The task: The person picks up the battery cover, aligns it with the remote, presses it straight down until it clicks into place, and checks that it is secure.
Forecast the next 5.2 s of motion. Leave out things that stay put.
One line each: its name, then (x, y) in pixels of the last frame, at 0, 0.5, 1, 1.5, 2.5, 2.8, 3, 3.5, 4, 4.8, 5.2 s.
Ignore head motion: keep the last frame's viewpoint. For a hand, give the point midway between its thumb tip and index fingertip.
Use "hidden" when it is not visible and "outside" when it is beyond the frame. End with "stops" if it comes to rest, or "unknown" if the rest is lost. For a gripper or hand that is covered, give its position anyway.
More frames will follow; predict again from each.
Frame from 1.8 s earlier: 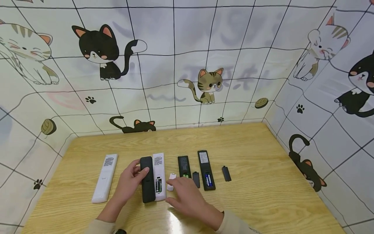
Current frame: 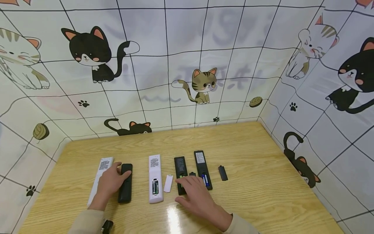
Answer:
left hand: (127, 168) (127, 168) (127, 169) (128, 164) (153, 166) (154, 166) stops
right hand: (178, 190) (177, 191) (177, 191) (177, 189) (172, 180) (171, 179) (171, 179) (171, 179) stops

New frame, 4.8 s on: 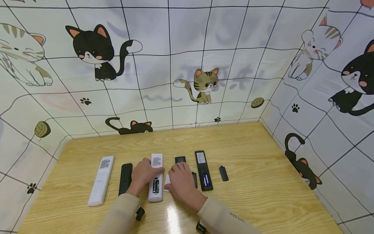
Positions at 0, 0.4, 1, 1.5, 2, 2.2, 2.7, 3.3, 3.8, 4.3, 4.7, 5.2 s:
white remote: (156, 177) (155, 177) (152, 173) (153, 172) (167, 177) (171, 178) (174, 180) stops
white battery cover: (167, 181) (167, 182) (167, 184) (173, 184) (185, 184) (187, 185) (182, 192) (177, 194) stops
left hand: (159, 167) (157, 167) (154, 160) (156, 160) (170, 165) (175, 166) (176, 167) stops
right hand: (170, 180) (169, 179) (168, 179) (173, 179) (186, 178) (188, 179) (183, 187) (177, 190) (176, 190) (177, 189) (178, 189) (181, 182)

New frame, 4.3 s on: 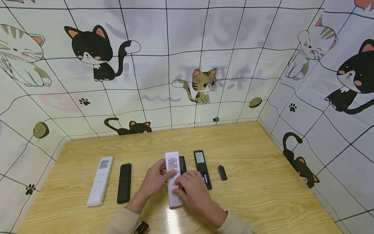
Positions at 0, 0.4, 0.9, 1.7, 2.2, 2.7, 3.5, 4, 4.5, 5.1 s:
right hand: (176, 189) (177, 188) (180, 182) (179, 182) stops

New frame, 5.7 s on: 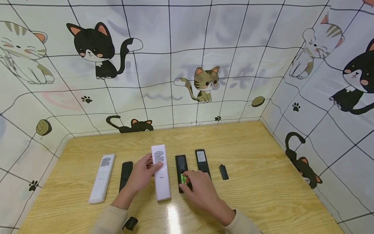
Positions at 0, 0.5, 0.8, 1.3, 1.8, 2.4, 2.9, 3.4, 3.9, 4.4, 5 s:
white remote: (161, 173) (153, 171) (152, 172) (152, 173) stops
white battery cover: (162, 186) (155, 183) (153, 183) (152, 184) (150, 185) (150, 185) (150, 185) hidden hidden hidden hidden
left hand: (163, 159) (155, 157) (153, 158) (152, 162) (150, 164) (150, 164) (149, 156) (173, 162) (181, 164) (184, 163) (184, 164)
right hand: (183, 181) (189, 177) (189, 178) (192, 177) (194, 178) (195, 180) (199, 179) (204, 177) (204, 176) (203, 177) (201, 177)

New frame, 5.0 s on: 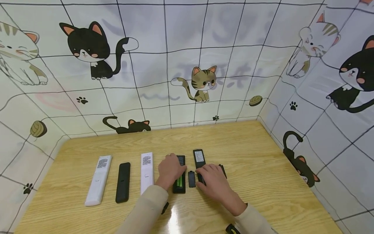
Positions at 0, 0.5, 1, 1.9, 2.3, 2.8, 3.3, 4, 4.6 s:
black battery cover: (192, 179) (192, 179) (192, 179) (192, 179) (193, 180) (192, 173) (190, 175) (183, 179) (181, 180)
right hand: (199, 178) (198, 177) (193, 177) (193, 177) (194, 177) (195, 175) (193, 176) (185, 179) (183, 176)

